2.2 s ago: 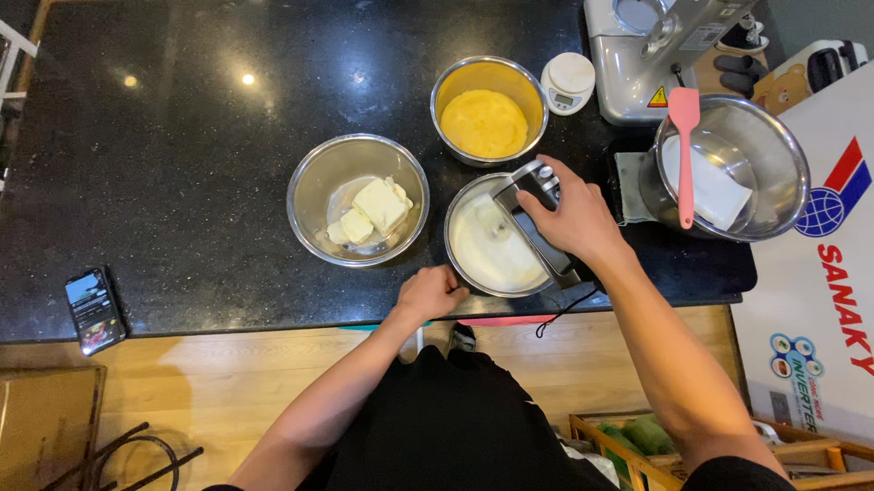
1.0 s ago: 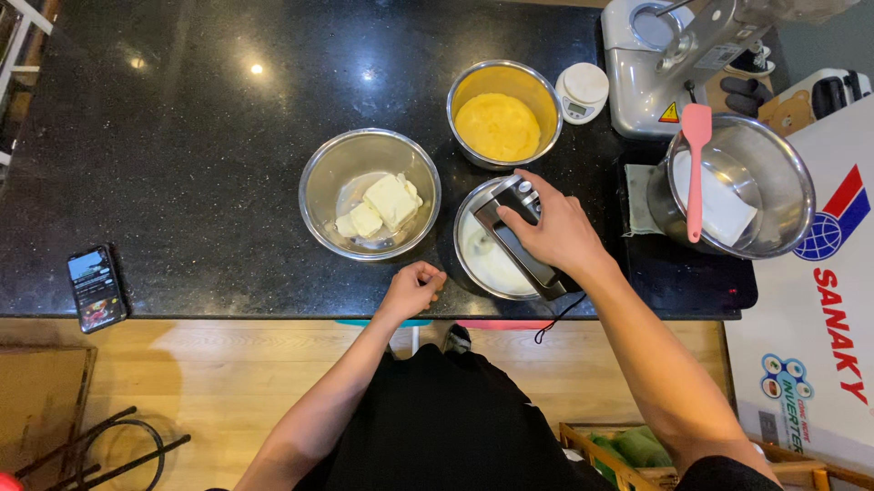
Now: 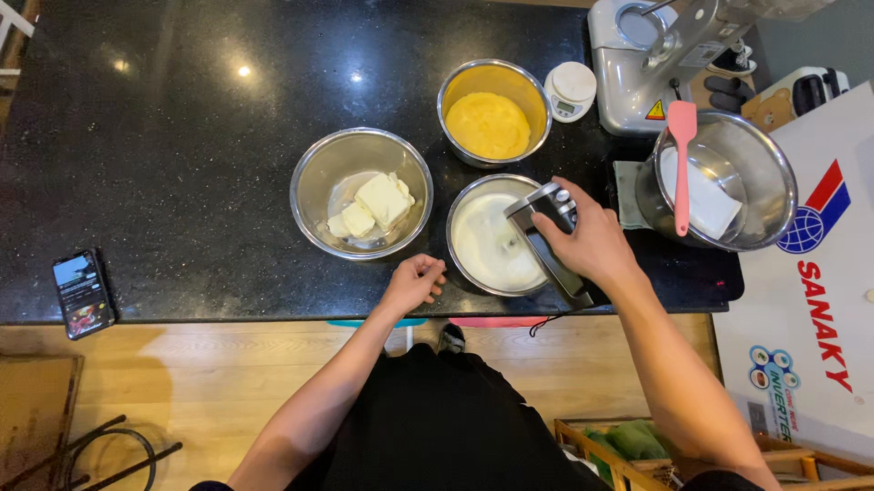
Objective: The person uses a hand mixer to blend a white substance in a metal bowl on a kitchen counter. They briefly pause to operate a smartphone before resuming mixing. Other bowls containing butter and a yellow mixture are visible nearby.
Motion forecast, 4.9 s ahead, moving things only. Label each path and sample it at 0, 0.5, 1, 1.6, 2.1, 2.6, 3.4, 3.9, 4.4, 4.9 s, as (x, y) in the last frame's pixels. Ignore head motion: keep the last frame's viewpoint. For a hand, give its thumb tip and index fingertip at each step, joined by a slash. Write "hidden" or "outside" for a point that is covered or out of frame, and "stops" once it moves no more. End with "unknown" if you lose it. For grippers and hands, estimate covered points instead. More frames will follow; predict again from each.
black and silver hand mixer: (553, 244) (530, 253) (539, 250) (535, 244) stops
left hand: (443, 265)/(444, 271) (451, 250)/(452, 256) stops
right hand: (538, 217)/(555, 180) (511, 228)/(526, 189) (520, 226)/(533, 189) (519, 217)/(534, 179) stops

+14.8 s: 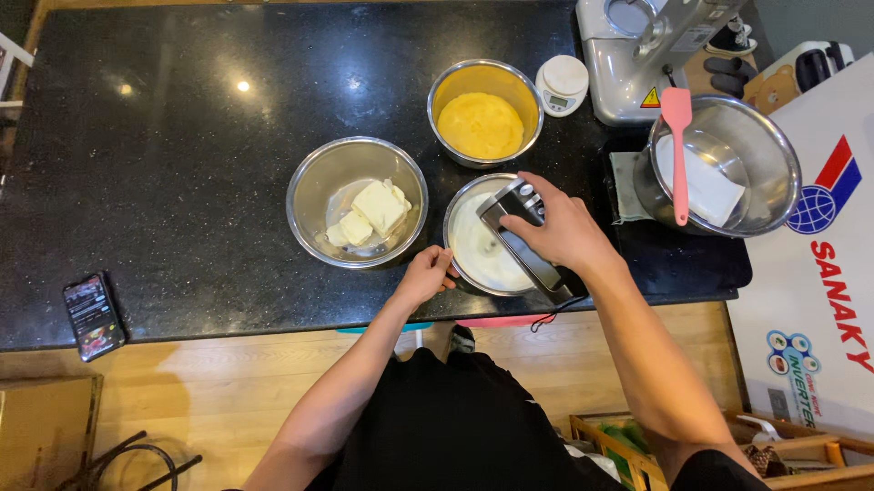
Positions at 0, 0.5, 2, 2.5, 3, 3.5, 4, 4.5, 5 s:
black and silver hand mixer: (530, 241) (532, 232) (552, 211) (553, 214) (545, 213) (546, 218) (543, 222) stops
left hand: (448, 251)/(454, 265) (448, 251)/(453, 266) (523, 205)/(507, 178) (521, 210)/(505, 184) (530, 217)/(504, 182) (478, 184)/(508, 182) (480, 184)/(510, 179) (480, 190)/(506, 178) (527, 225)/(502, 196)
right hand: (509, 218)/(521, 175) (508, 219)/(518, 180) (657, 229)/(654, 228) (571, 202)/(594, 196) (523, 208)/(541, 191) (523, 214)/(538, 193) (521, 215)/(538, 199) stops

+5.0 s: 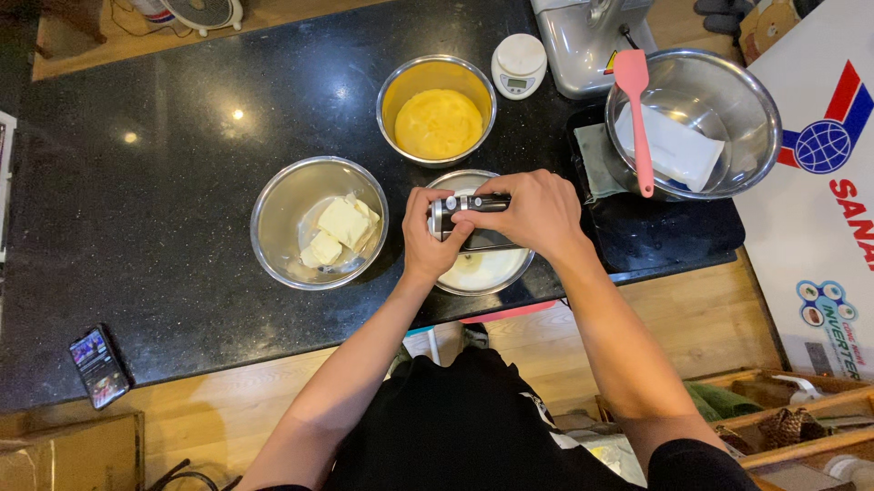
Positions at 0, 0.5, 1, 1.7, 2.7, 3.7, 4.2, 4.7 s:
black and silver hand mixer: (490, 221) (490, 218) (488, 208) (511, 217) (473, 219) (476, 249) (489, 229) (481, 238)
left hand: (473, 225)/(449, 197) (472, 219)/(448, 194) (436, 195)/(445, 182) (468, 196)/(478, 188) (425, 188)/(439, 180) (420, 257)/(422, 261) (419, 255)/(421, 259) (454, 284)/(451, 287)
right hand: (463, 219)/(481, 201) (462, 215)/(482, 197) (453, 205)/(476, 187) (488, 210)/(511, 199) (438, 231)/(475, 210) (449, 241)/(491, 231) (470, 211)/(508, 218) (453, 221)/(496, 215)

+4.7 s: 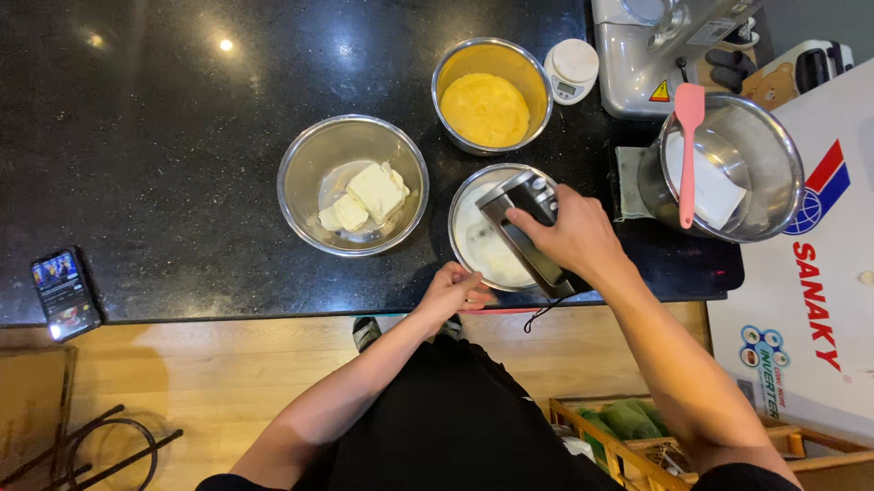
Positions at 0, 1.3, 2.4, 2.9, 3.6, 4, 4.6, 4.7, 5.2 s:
black and silver hand mixer: (533, 235) (546, 236) (538, 247) (544, 244) (539, 245) (541, 246) (539, 251) (539, 246) (546, 246)
black smartphone: (66, 295) (66, 295) (239, 257) stops
left hand: (479, 273)/(473, 276) (393, 300)/(395, 306) (272, 272)/(214, 265) (237, 275)/(216, 255) (240, 314)/(244, 286) (248, 324)/(248, 296) (248, 324)/(249, 296) (248, 325)/(249, 296) (242, 315)/(246, 290)
right hand: (512, 212)/(550, 214) (519, 216)/(550, 212) (517, 212)/(548, 235) (522, 212)/(552, 221) (516, 210)/(549, 222) (517, 212)/(549, 220) (513, 215)/(550, 229) stops

